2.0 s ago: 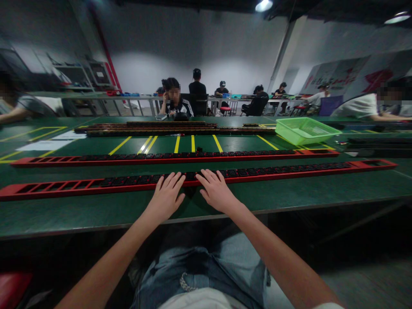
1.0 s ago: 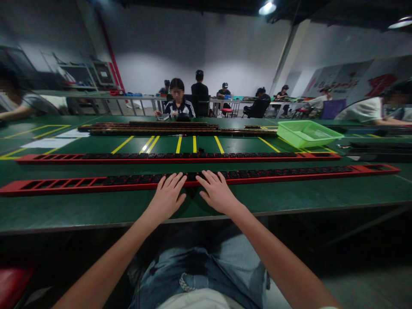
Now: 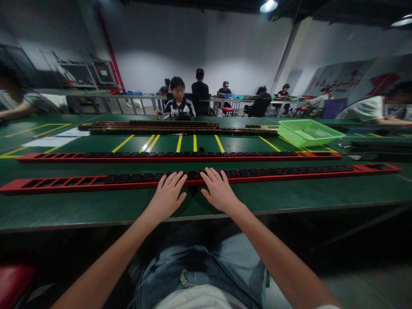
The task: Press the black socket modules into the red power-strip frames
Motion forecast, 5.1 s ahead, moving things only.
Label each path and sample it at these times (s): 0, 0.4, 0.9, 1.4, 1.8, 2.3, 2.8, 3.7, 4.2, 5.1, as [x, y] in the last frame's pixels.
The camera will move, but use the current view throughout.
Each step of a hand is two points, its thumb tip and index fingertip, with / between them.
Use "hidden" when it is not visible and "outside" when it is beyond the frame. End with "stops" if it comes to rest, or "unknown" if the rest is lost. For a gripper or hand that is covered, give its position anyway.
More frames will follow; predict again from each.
right hand: [203, 189]/[200, 173] [208, 184]/[211, 169] [215, 181]/[219, 166] [214, 181]/[216, 167] [202, 184]/[204, 172] [202, 188]/[200, 174] [202, 190]/[199, 175] unknown

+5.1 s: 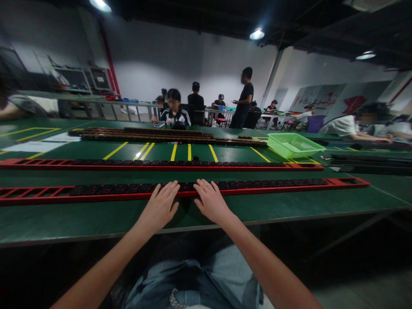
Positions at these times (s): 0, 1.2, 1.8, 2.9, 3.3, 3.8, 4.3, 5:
long red power-strip frame with black socket modules: [196, 189] [196, 189] [196, 189] [196, 189] [196, 189] [196, 189] [196, 189] [185, 193]
left hand: [176, 201]/[181, 187] [190, 200]/[193, 188] [189, 202]/[194, 188] [189, 203]/[194, 188] [189, 202]/[195, 188] [189, 203]/[194, 188] [190, 203]/[194, 189] [184, 197]/[185, 184]
right hand: [196, 199]/[193, 185] [198, 198]/[193, 186] [199, 199]/[194, 187] [198, 195]/[195, 189] [199, 196]/[195, 188] [199, 195]/[196, 187] [204, 192]/[203, 181] [195, 199]/[196, 186]

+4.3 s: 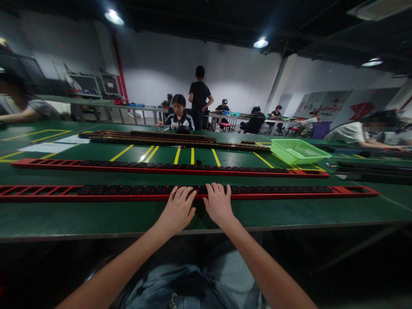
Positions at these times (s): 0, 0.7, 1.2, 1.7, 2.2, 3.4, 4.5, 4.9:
long red power-strip frame with black socket modules: [198, 192] [188, 196] [168, 192] stops
left hand: [192, 206]/[197, 192] [186, 200]/[187, 187] [166, 196]/[166, 187] [188, 207]/[190, 192] stops
right hand: [206, 196]/[205, 185] [197, 202]/[198, 189] [199, 199]/[197, 189] [199, 199]/[196, 191] [203, 195]/[201, 192] stops

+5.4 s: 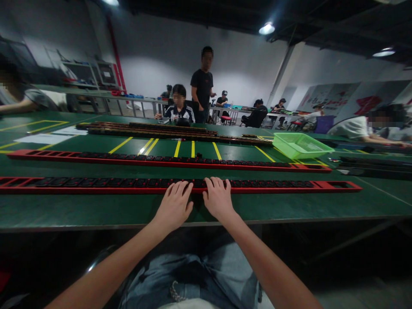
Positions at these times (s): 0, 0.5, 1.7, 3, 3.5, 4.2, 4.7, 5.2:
long red power-strip frame with black socket modules: [168, 186] [168, 186] [166, 185] [151, 184] stops
left hand: [191, 200]/[193, 184] [190, 200]/[193, 184] [186, 189]/[191, 178] [191, 201]/[196, 188] stops
right hand: [206, 191]/[205, 179] [205, 190]/[205, 178] [202, 192]/[202, 180] [199, 196]/[192, 185] stops

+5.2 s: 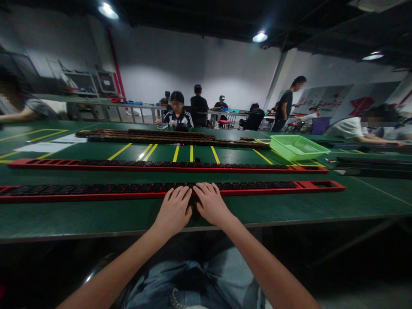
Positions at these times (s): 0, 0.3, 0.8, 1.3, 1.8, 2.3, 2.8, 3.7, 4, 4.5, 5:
long red power-strip frame with black socket modules: [149, 190] [149, 190] [149, 190] [149, 190] [149, 190] [149, 190] [147, 191] [119, 188] stops
right hand: [198, 201]/[192, 188] [198, 201]/[192, 188] [202, 195]/[204, 185] [204, 193]/[206, 186] [200, 197]/[198, 185] [200, 198]/[197, 185] [199, 198]/[198, 183] [198, 200]/[194, 188] [197, 199]/[194, 186] [197, 199]/[193, 186] [199, 198]/[197, 185]

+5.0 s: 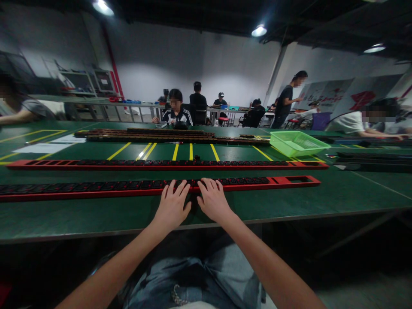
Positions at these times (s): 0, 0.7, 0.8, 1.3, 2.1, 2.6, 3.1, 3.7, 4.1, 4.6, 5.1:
left hand: [188, 201]/[190, 185] [187, 202]/[190, 186] [188, 202]/[190, 186] [187, 201]/[191, 187] [186, 200]/[186, 183] [187, 201]/[186, 183] [186, 199]/[181, 181] [185, 199]/[184, 182] [187, 200]/[188, 185] [187, 201]/[189, 184] [186, 200]/[185, 183]

